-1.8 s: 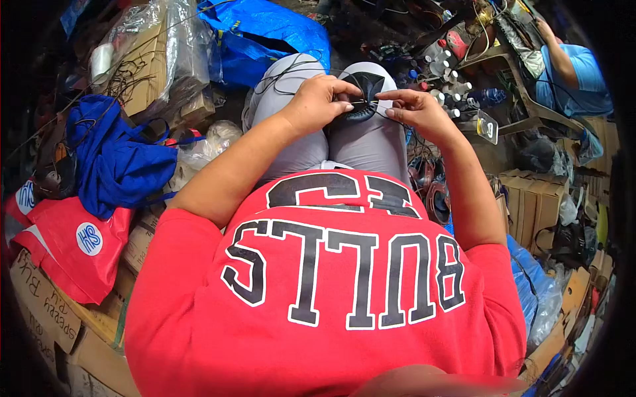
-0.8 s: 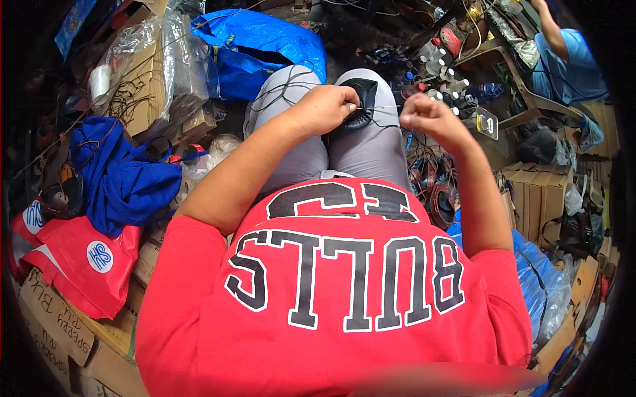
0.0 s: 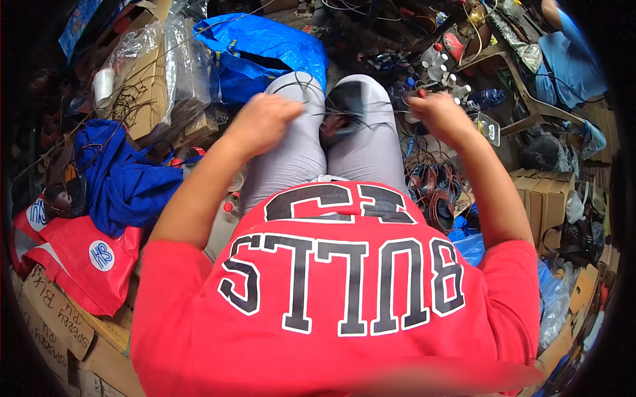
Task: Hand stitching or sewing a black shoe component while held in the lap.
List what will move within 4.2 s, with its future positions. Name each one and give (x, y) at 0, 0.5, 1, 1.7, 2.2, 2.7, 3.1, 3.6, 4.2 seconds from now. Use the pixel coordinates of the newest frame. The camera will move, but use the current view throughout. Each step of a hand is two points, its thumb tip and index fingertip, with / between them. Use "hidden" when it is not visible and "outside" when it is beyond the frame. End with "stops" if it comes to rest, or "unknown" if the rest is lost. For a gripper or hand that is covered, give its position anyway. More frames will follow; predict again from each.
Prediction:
black leather shoe upper: (344, 109) (344, 109) (344, 109) (344, 109) (347, 115) (349, 116) (351, 119) (347, 122) (348, 112)
black stitching thread: (310, 105) (298, 92) (283, 111) (283, 111) (387, 126) (282, 82) (282, 84) (285, 83) (382, 107)
metal sewing needle: hidden hidden hidden hidden (368, 108) (381, 116) (376, 118) hidden hidden
left hand: (290, 117)/(296, 115) (309, 138)/(309, 138) (104, 98)/(99, 89) (219, 110)/(219, 120) (358, 110)/(360, 91) (361, 115)/(366, 109) (359, 120)/(370, 114) (358, 111)/(366, 101) (327, 100)/(325, 96)
right hand: (416, 114)/(417, 112) (394, 126)/(390, 125) (510, 175)/(511, 164) (441, 119)/(437, 122) (382, 107)/(377, 101) (384, 123)/(378, 115) (388, 126)/(377, 122) (375, 120)/(371, 117) (419, 82)/(405, 88)

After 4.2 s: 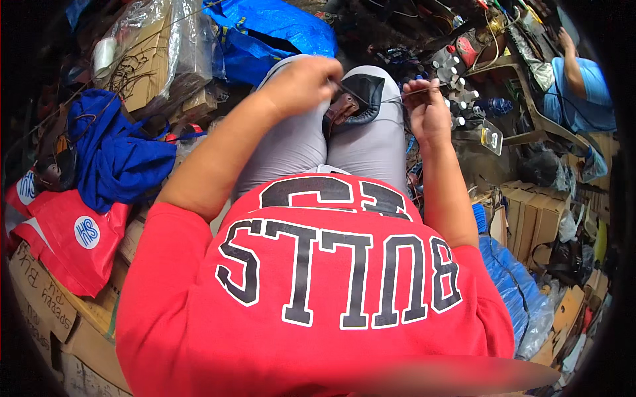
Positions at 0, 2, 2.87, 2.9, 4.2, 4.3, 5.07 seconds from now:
black stitching thread: (391, 100) (385, 115) (284, 85) (285, 84) (388, 118) (387, 118) (278, 76)
right hand: (431, 81)/(416, 85) (411, 101)/(405, 96) (385, 125)/(386, 122) (386, 126)/(389, 125) (397, 118)/(388, 109) (397, 118)/(389, 110) (388, 114)/(383, 108)

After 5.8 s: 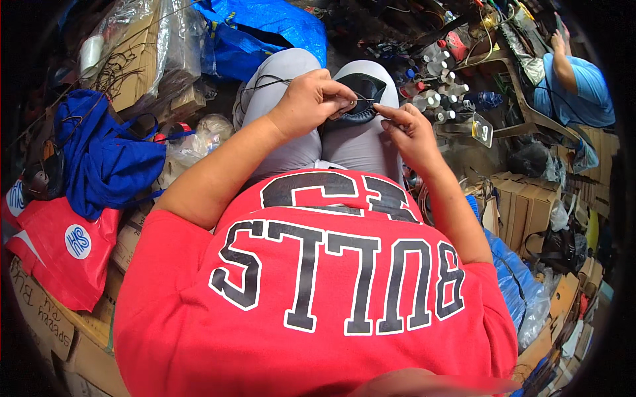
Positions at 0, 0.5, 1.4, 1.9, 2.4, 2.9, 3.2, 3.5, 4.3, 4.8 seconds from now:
black stitching thread: (268, 81) (269, 79) (272, 80) (273, 80) (269, 80) (273, 79) (277, 80) (283, 80) (289, 77) (279, 77)
metal sewing needle: (355, 99) hidden hidden hidden (355, 98) (355, 103) (358, 102) (373, 98) (411, 90) hidden
left hand: (341, 104)/(348, 99) (341, 101)/(351, 96) (348, 104)/(359, 100) (360, 96)/(357, 96) (349, 90)/(346, 93) (352, 104)/(357, 97) (355, 105)/(358, 97) (363, 109)/(365, 102) (364, 101)/(364, 98) (341, 102)/(342, 99)
right hand: (386, 127)/(377, 109) (396, 114)/(380, 106) (387, 117)/(378, 104) (386, 112)/(376, 100) (390, 114)/(375, 100) (390, 115)/(376, 100) (386, 113)/(375, 99) (377, 108)/(376, 104) (422, 89)/(423, 88) (387, 104)/(383, 102)

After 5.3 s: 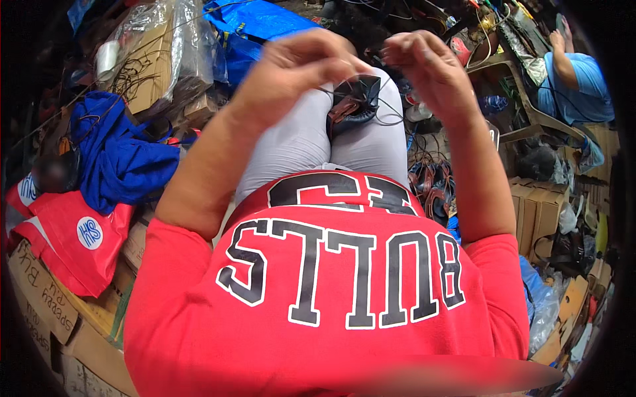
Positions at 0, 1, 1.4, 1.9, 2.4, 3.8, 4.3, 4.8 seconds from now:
black leather shoe upper: (355, 102) (355, 102) (355, 102) (356, 106) (358, 107) (356, 101) (356, 101) (367, 105)
black stitching thread: (390, 107) (381, 113) (294, 91) (393, 118) (286, 74) (389, 99) (307, 61) (280, 88)
metal sewing needle: hidden hidden hidden (383, 101) (381, 112) (417, 91) hidden hidden
left hand: (336, 68)/(335, 76) (312, 103)/(312, 96) (243, 82)/(248, 80) (369, 104)/(368, 93) (369, 108)/(377, 105) (327, 42)/(341, 57) (280, 64)/(278, 53) (360, 131)/(361, 116)
right hand: (425, 45)/(408, 49) (399, 116)/(398, 121) (443, 124)/(436, 124) (395, 101)/(392, 97) (393, 119)/(388, 112) (433, 81)/(414, 80) (428, 127)/(422, 119) (376, 96)/(392, 109)

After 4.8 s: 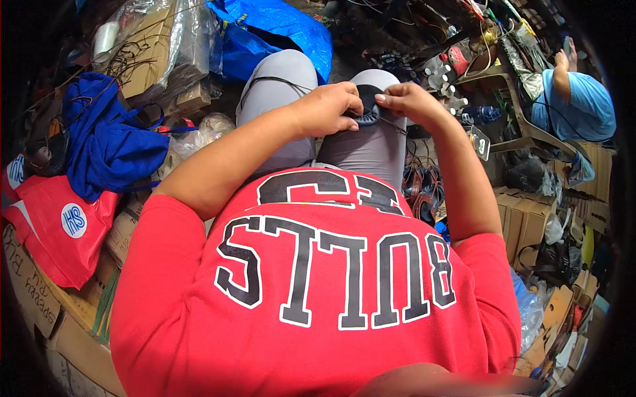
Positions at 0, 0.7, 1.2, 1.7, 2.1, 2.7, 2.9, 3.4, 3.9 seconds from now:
black leather shoe upper: (365, 105) (356, 115) (361, 113) (358, 115) (357, 115) (355, 114) (358, 112) stops
black stitching thread: (278, 81) (285, 79) (390, 127) (383, 125) (385, 129) (383, 124) (384, 124) (280, 78) (287, 73)
metal sewing needle: hidden (382, 116) (398, 121) (377, 115) (378, 114) (374, 112) (368, 112) stops
left hand: (356, 130)/(357, 116) (376, 113)/(375, 102) (374, 110)/(380, 106) (365, 110)/(378, 107) (370, 111)/(378, 109) (370, 111)/(379, 108) (356, 89)/(369, 85) (338, 110)/(346, 105) (345, 107)/(356, 103)
right hand: (373, 98)/(388, 111) (379, 125)/(384, 134) (406, 130)/(399, 122) (393, 123)/(387, 116) (393, 123)/(385, 115) (384, 125)/(379, 116) (385, 124)/(380, 114) (384, 137)/(376, 119) (397, 128)/(379, 114)

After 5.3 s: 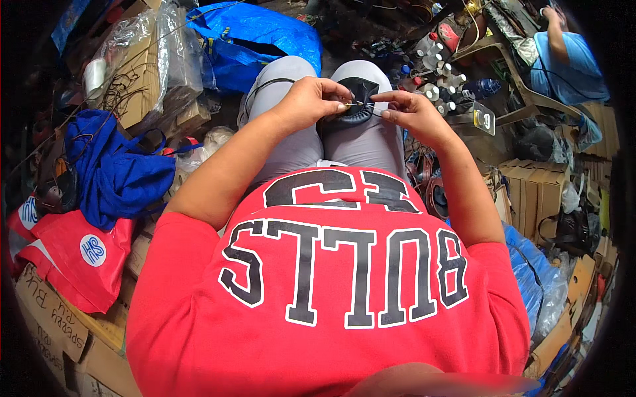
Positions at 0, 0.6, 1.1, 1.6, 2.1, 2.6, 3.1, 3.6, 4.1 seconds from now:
black stitching thread: (272, 82) (281, 83) (277, 81) (280, 81) (295, 86) (283, 84) (281, 85) (297, 96) (388, 106)
left hand: (345, 107)/(351, 100) (360, 110)/(361, 106) (343, 104)/(343, 105) (352, 99)/(353, 98) (258, 100)/(261, 95) (310, 131)/(308, 129) (110, 100)/(108, 89) (267, 98)/(256, 108) (355, 99)/(361, 79)
right hand: (384, 117)/(375, 103) (373, 109)/(372, 106) (382, 114)/(386, 114) (400, 85)/(399, 81) (424, 107)/(425, 106) (387, 122)/(381, 110) (508, 172)/(511, 161) (407, 103)/(412, 115) (399, 95)/(395, 85)

